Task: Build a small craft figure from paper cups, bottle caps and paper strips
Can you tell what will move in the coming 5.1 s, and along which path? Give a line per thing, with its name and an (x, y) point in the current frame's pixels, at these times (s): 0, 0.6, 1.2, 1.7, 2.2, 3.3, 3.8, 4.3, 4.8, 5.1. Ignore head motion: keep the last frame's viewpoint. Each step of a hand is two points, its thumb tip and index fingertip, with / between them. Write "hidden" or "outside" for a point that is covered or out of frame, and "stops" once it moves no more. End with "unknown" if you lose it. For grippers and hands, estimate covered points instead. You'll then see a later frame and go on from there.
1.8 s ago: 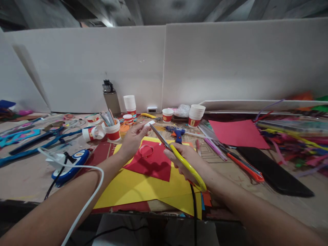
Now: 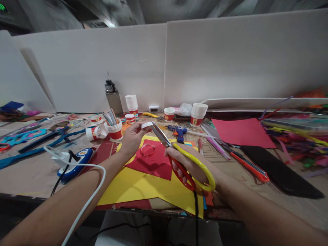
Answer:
scissors with yellow and red handles: (174, 148) (173, 148) (172, 149) (171, 149) (171, 149) (175, 144) stops
white paper cup base: (148, 125) (148, 124) (149, 125) (148, 125) (149, 125) (144, 127) (147, 130) (147, 131) stops
left hand: (149, 127)/(150, 124) (149, 127)/(150, 125) (150, 127)/(150, 122) (149, 127)/(150, 123) (150, 126)/(150, 123) (147, 125)/(147, 122) (150, 128)/(148, 126) (152, 129)/(151, 128) (152, 130)/(150, 132) (151, 128)/(152, 131)
right hand: (168, 148)/(172, 159) (167, 149)/(174, 162) (167, 150)/(173, 162) (164, 152)/(170, 163) (165, 152)/(170, 162) (166, 150)/(167, 154) (178, 145)/(174, 134) stops

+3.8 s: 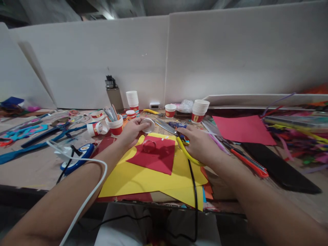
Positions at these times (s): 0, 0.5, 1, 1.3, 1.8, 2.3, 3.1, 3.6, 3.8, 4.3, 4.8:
scissors with yellow and red handles: (178, 137) (178, 138) (178, 138) (177, 139) (177, 139) (180, 135) (181, 132) (179, 133) (181, 131) stops
white paper cup base: (148, 126) (149, 127) (149, 129) (149, 130) (149, 130) (151, 128) (159, 137) (159, 132) (159, 129) (165, 134) (162, 136)
left hand: (152, 123)/(149, 122) (153, 125)/(153, 123) (153, 125)/(152, 127) (152, 124)/(154, 127) (153, 124)/(153, 128) (153, 125)/(153, 125) (161, 131)/(158, 133) (161, 132)/(159, 130) (162, 130)/(155, 127) (168, 136)/(163, 129) (166, 137)/(163, 137)
right hand: (179, 141)/(175, 131) (181, 141)/(174, 130) (179, 141)/(174, 131) (181, 142)/(174, 132) (182, 142)/(173, 132) (180, 139)/(175, 135) (173, 138)/(175, 129) (172, 140)/(173, 130) (173, 139)/(174, 131) (170, 141)/(174, 128) (173, 138)/(174, 125)

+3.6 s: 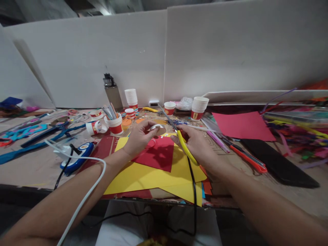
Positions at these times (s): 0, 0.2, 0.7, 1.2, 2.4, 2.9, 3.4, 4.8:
scissors with yellow and red handles: (178, 131) (180, 128) (182, 127) (182, 127) (172, 140) stops
white paper cup base: (158, 129) (158, 127) (164, 132) (161, 133) (148, 120) stops
left hand: (160, 129)/(157, 127) (160, 128)/(154, 124) (167, 134)/(162, 127) (165, 135)/(162, 135) (149, 123)/(153, 114) stops
right hand: (171, 137)/(172, 128) (172, 137)/(173, 128) (169, 138)/(173, 125) (171, 135)/(173, 122) (168, 145)/(169, 150) (169, 147)/(171, 151) stops

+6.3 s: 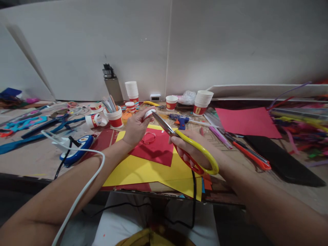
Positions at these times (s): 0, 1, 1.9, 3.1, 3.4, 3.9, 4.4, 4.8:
scissors with yellow and red handles: (176, 135) (178, 132) (179, 131) (178, 132) (178, 132) (178, 132) (180, 130) (182, 130)
white paper cup base: (149, 113) (146, 115) (146, 119) (149, 120) (148, 120) (149, 120) (153, 121) (157, 126)
left hand: (153, 115)/(156, 107) (150, 113)/(149, 111) (152, 114)/(150, 116) (154, 117)/(154, 118) (154, 118)/(153, 117) (154, 117)/(154, 118) (156, 118)/(154, 117) (160, 125)/(157, 124)
right hand: (170, 138)/(175, 146) (171, 139)/(173, 140) (181, 135)/(175, 124) (182, 136)/(173, 126) (181, 136)/(173, 128) (182, 136)/(174, 127) (186, 136)/(178, 130) (187, 135)/(185, 131)

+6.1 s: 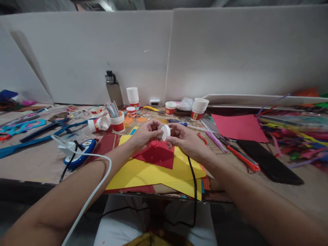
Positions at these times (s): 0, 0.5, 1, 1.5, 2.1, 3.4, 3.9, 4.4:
white paper cup base: (165, 133) (166, 130) (165, 137) (171, 131) (172, 130) (169, 132) stops
red paper cup ring: (150, 142) (150, 142) (152, 139) (164, 131) stops
left hand: (165, 131)/(160, 126) (157, 130)/(156, 128) (149, 135)/(147, 136) (164, 134)/(164, 123) (167, 141)/(167, 122) stops
right hand: (165, 138)/(161, 128) (165, 136)/(164, 124) (163, 144)/(164, 134) (168, 138)/(171, 124) (169, 132)/(171, 125) (167, 139)/(168, 124) stops

